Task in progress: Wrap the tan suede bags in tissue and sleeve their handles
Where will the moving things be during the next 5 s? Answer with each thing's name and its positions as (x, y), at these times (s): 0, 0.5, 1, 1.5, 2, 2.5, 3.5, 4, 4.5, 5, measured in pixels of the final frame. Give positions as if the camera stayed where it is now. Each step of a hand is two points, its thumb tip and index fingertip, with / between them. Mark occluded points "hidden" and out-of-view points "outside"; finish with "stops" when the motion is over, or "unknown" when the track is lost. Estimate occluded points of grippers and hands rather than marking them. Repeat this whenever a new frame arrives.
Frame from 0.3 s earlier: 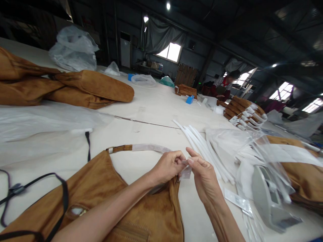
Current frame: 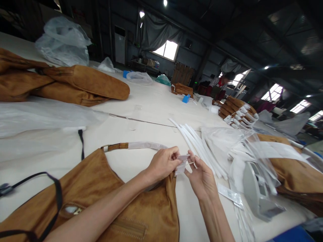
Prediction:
tan suede shoulder bag: (116, 216) (115, 222) (116, 224) (118, 223) outside (140, 216) (122, 208) (137, 218) (128, 213) (143, 187)
white barcode hang tag: (182, 164) (187, 157) (223, 167) (224, 165) (194, 166) (194, 166) (194, 166) (189, 177) (181, 193) (185, 194)
left hand: (181, 161)/(177, 163) (187, 153)/(184, 157) (175, 142)/(179, 146) (174, 157)/(180, 159) (142, 143)/(146, 140) (107, 153)/(106, 138) unknown
right hand: (194, 158)/(192, 157) (186, 168)/(185, 158) (209, 166)/(208, 166) (208, 162)/(205, 162) (180, 188)/(180, 186) (186, 166)/(187, 160) outside/(115, 205) (194, 160)/(186, 161) (184, 192)/(177, 188) (241, 177)/(243, 176)

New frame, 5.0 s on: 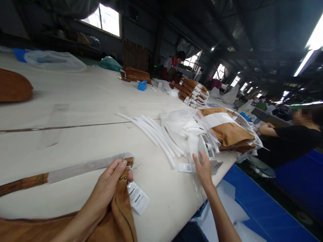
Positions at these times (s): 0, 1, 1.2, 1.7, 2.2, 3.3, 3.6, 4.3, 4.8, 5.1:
tan suede shoulder bag: (66, 230) (61, 236) (61, 236) outside outside outside outside outside outside outside
small white tissue sheet: hidden hidden hidden (198, 149) (151, 171) (151, 163) (139, 166) (136, 158) (129, 161) (129, 158)
left hand: (130, 162)/(128, 170) (129, 161)/(129, 165) (130, 162)/(129, 165) (127, 162)/(129, 165) (124, 165)/(129, 160) (121, 167)/(129, 156) (123, 167)/(130, 154) (108, 155)/(106, 158) (113, 153)/(111, 160) (113, 157)/(117, 151)
right hand: (194, 154)/(197, 151) (191, 154)/(194, 149) (191, 157)/(193, 150) (202, 156)/(199, 155) (161, 165)/(158, 168) (153, 158)/(154, 157) (135, 158)/(134, 156) (127, 162)/(128, 154) (129, 161)/(132, 156) (132, 159)/(134, 156)

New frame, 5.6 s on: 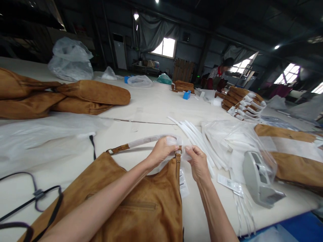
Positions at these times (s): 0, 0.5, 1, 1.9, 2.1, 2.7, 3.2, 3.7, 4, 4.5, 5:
tan suede shoulder bag: (124, 205) (125, 205) (126, 204) (121, 208) (121, 210) (119, 212) (118, 215) (144, 190) (151, 194) stops
small white tissue sheet: (180, 147) (175, 148) (172, 146) (175, 149) (174, 151) (172, 153) (173, 154) (189, 159) (187, 157) stops
piece of clear tape: hidden hidden hidden hidden hidden hidden hidden hidden hidden (277, 180) (280, 212)
left hand: (182, 147)/(179, 145) (177, 143)/(175, 147) (166, 136)/(171, 145) (178, 149)/(178, 155) (176, 149)/(174, 157) (174, 146)/(174, 154) (176, 151)/(178, 156) (193, 156)/(190, 164) (192, 156)/(189, 162) (192, 158)/(189, 161) (190, 158)/(187, 163)
right hand: (188, 148)/(187, 151) (180, 149)/(175, 150) (176, 148)/(174, 153) (176, 152)/(176, 159) (175, 153)/(174, 161) (179, 148)/(180, 155) (174, 142)/(178, 148) (244, 169)/(242, 171) (276, 177)/(275, 183) (279, 177)/(286, 187) (281, 203)/(285, 214)

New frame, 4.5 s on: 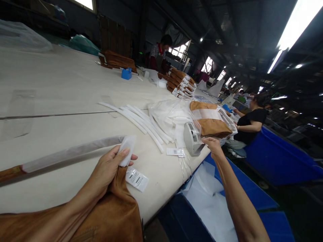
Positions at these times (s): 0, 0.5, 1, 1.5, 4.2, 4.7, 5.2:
tan suede shoulder bag: (71, 225) (63, 228) outside outside (117, 174) (116, 174) (115, 192)
piece of clear tape: (200, 140) (203, 158) (136, 157) (124, 157) hidden hidden hidden
left hand: (132, 148)/(132, 152) (130, 149)/(129, 155) (126, 151)/(131, 154) (123, 150)/(131, 154) unknown
right hand: (201, 138)/(205, 142) (203, 153)/(204, 158) (142, 156)/(145, 162) (124, 156)/(133, 162) (122, 152)/(119, 152) (121, 153)/(124, 150) (124, 154)/(125, 150)

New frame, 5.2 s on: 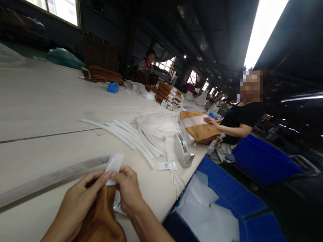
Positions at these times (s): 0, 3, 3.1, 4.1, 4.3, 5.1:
tan suede shoulder bag: (98, 227) hidden hidden outside outside outside
small white tissue sheet: (114, 168) hidden hidden (113, 170) (113, 169) (105, 175)
bunch of barcode hang tags: (166, 166) (166, 166) (166, 166) (162, 167) (164, 160) (154, 170)
right hand: (110, 178)/(111, 174) (163, 174)/(168, 165) (163, 175)/(168, 166) (166, 169)/(170, 170) (167, 163)/(171, 167) (160, 168)/(162, 173)

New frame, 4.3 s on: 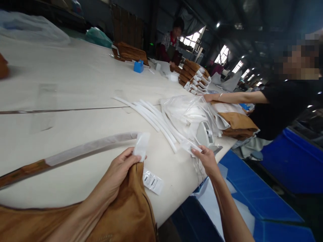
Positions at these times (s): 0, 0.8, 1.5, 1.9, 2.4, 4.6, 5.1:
tan suede shoulder bag: (76, 227) outside outside outside outside hidden hidden
small white tissue sheet: (141, 146) (135, 149) (133, 148) (132, 148) (134, 146) hidden hidden
bunch of barcode hang tags: (191, 146) (180, 154) (179, 156) (179, 156) (181, 153) (216, 135) (227, 127)
left hand: (144, 154)/(144, 149) (136, 160)/(139, 157) (134, 160)/(136, 158) (134, 159)/(134, 158) (135, 157)/(136, 156) unknown
right hand: (192, 149)/(194, 153) (184, 152)/(184, 157) (156, 181)/(160, 173) (154, 184)/(157, 181) (182, 160)/(182, 153) (210, 139)/(211, 139) (220, 129)/(220, 130)

